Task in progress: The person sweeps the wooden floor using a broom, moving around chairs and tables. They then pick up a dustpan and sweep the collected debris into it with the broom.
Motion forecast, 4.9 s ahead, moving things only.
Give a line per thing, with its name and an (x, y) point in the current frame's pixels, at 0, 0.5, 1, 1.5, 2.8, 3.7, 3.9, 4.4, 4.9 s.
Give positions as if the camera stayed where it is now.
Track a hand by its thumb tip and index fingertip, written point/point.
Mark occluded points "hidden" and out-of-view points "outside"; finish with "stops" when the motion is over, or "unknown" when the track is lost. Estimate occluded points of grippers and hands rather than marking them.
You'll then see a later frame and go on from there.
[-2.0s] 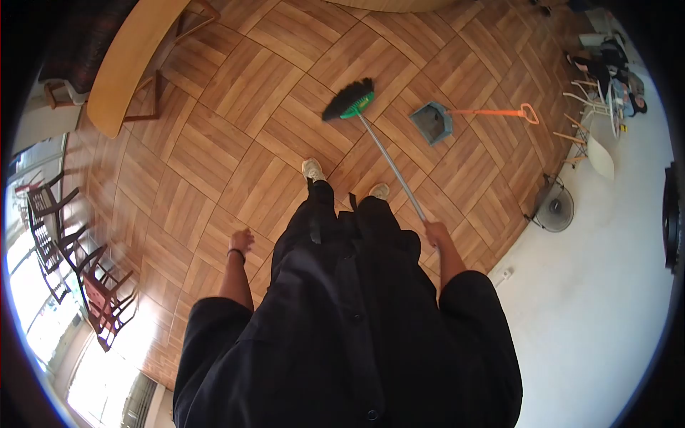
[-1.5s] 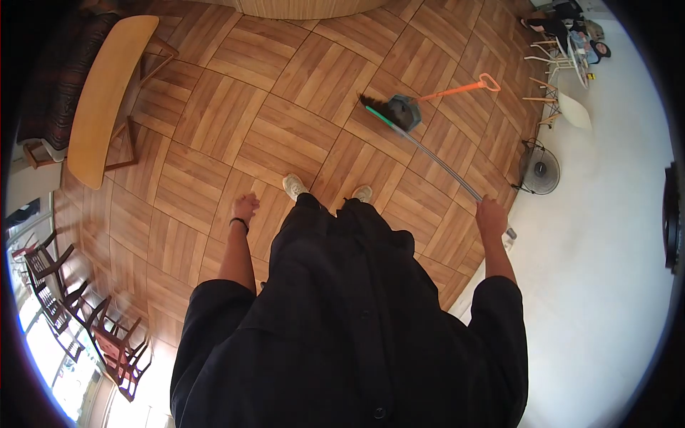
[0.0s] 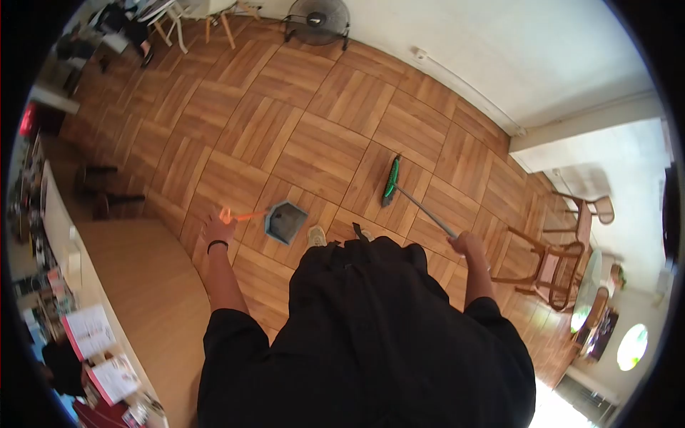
green broom with black bristles and silver handle: (393, 184) (383, 177) (434, 139) (509, 98) (504, 70) (489, 66) (500, 64) (498, 75) (455, 59)
gray dustpan with long orange handle: (283, 220) (280, 216) (291, 183) (373, 102) (433, 83) (444, 87) (441, 86) (436, 85) (427, 78)
left hand: (232, 220)/(211, 209) (227, 216)/(225, 208) (245, 181)/(249, 180) (347, 99)/(344, 99) (426, 61)/(432, 74) (434, 63)/(439, 72) (433, 67)/(438, 75) (427, 67)/(427, 72) (419, 60)/(427, 72)
right hand: (449, 239)/(462, 242) (400, 263)/(400, 273) (426, 220)/(425, 229) (497, 135)/(496, 140) (502, 108)/(497, 110) (489, 107)/(485, 117) (499, 105)/(495, 110) (474, 96)/(469, 102) (474, 107)/(473, 119)

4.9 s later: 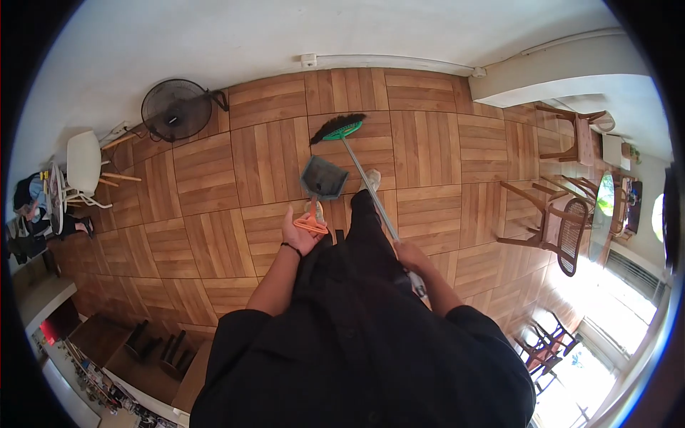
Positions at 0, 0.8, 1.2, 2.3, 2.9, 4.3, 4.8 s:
green broom with black bristles and silver handle: (342, 133) (311, 174) (251, 118) (236, 136) (291, 178) (285, 345) (269, 411)
gray dustpan with long orange handle: (322, 180) (305, 192) (288, 188) (244, 239) (317, 284) (375, 377) (332, 383)
left hand: (293, 209)/(313, 215) (311, 212)/(315, 214) (287, 219)/(288, 222) (260, 264)/(262, 267) (357, 308)/(352, 304) (406, 374)/(405, 374) (367, 387)/(364, 388)
right hand: (397, 236)/(399, 254) (384, 270)/(390, 289) (348, 215)/(362, 233) (346, 129)/(363, 131) (339, 132)/(341, 127) (293, 324)/(292, 317) (240, 387)/(237, 382)

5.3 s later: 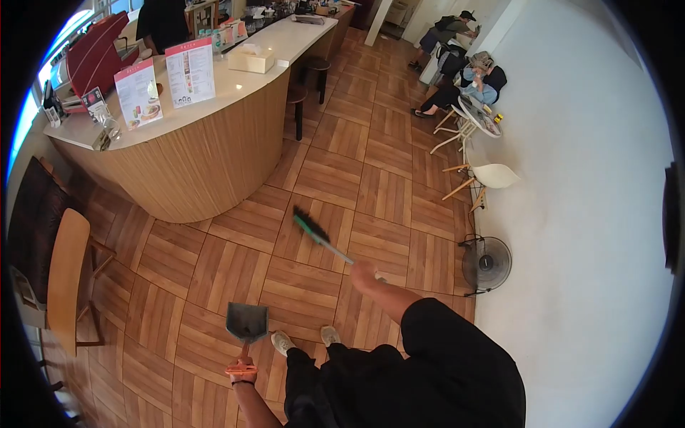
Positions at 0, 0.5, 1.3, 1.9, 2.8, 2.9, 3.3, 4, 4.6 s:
green broom with black bristles and silver handle: (316, 235) (229, 267) (193, 326) (171, 258) (129, 228) (119, 236) (114, 237) (95, 301) (103, 312)
gray dustpan with long orange handle: (247, 324) (220, 324) (213, 338) (185, 322) (134, 293) (130, 293) (127, 308) (130, 322) (132, 329)
left hand: (246, 363)/(242, 355) (219, 347)/(218, 341) (215, 352)/(217, 349) (193, 355)/(195, 350) (134, 325)/(135, 323) (130, 324)/(131, 321) (129, 330)/(129, 325) (132, 340)/(135, 335) (135, 350)/(138, 345)
right hand: (357, 273)/(359, 274) (321, 275)/(332, 273) (263, 296)/(269, 295) (233, 221)/(239, 220) (160, 213)/(165, 213) (154, 206)/(159, 206) (140, 220)/(145, 221) (115, 254)/(118, 253) (123, 283)/(127, 281)

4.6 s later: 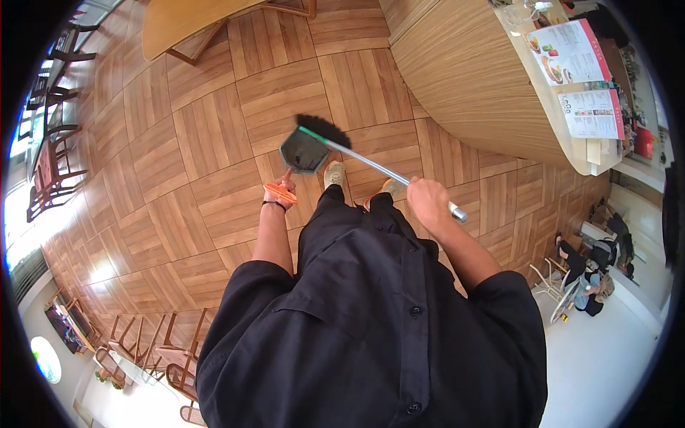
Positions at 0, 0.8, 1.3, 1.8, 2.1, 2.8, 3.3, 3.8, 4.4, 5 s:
green broom with black bristles and silver handle: (321, 139) (305, 66) (249, 4) (227, 11) (235, 36) (242, 22) (139, 74) (165, 44) (145, 64) (253, 70)
gray dustpan with long orange handle: (303, 154) (266, 155) (229, 123) (178, 84) (168, 83) (168, 90) (165, 96) (159, 101) (160, 103) (193, 77)
left hand: (281, 177)/(291, 174) (248, 185)/(261, 178) (202, 171)/(211, 164) (157, 139)/(164, 134) (146, 121)/(150, 117) (154, 106)/(155, 105) (149, 111)/(154, 108) (145, 120)/(150, 116) (136, 123)/(148, 118) (177, 92)/(177, 91)
right hand: (416, 186)/(420, 189) (391, 183)/(399, 198) (329, 74)/(339, 92) (292, 62)/(302, 78) (294, 112)/(299, 129) (262, 65)/(267, 71) (190, 88)/(197, 92) (190, 73)/(197, 78) (188, 85)/(202, 86) (268, 197)/(279, 212)

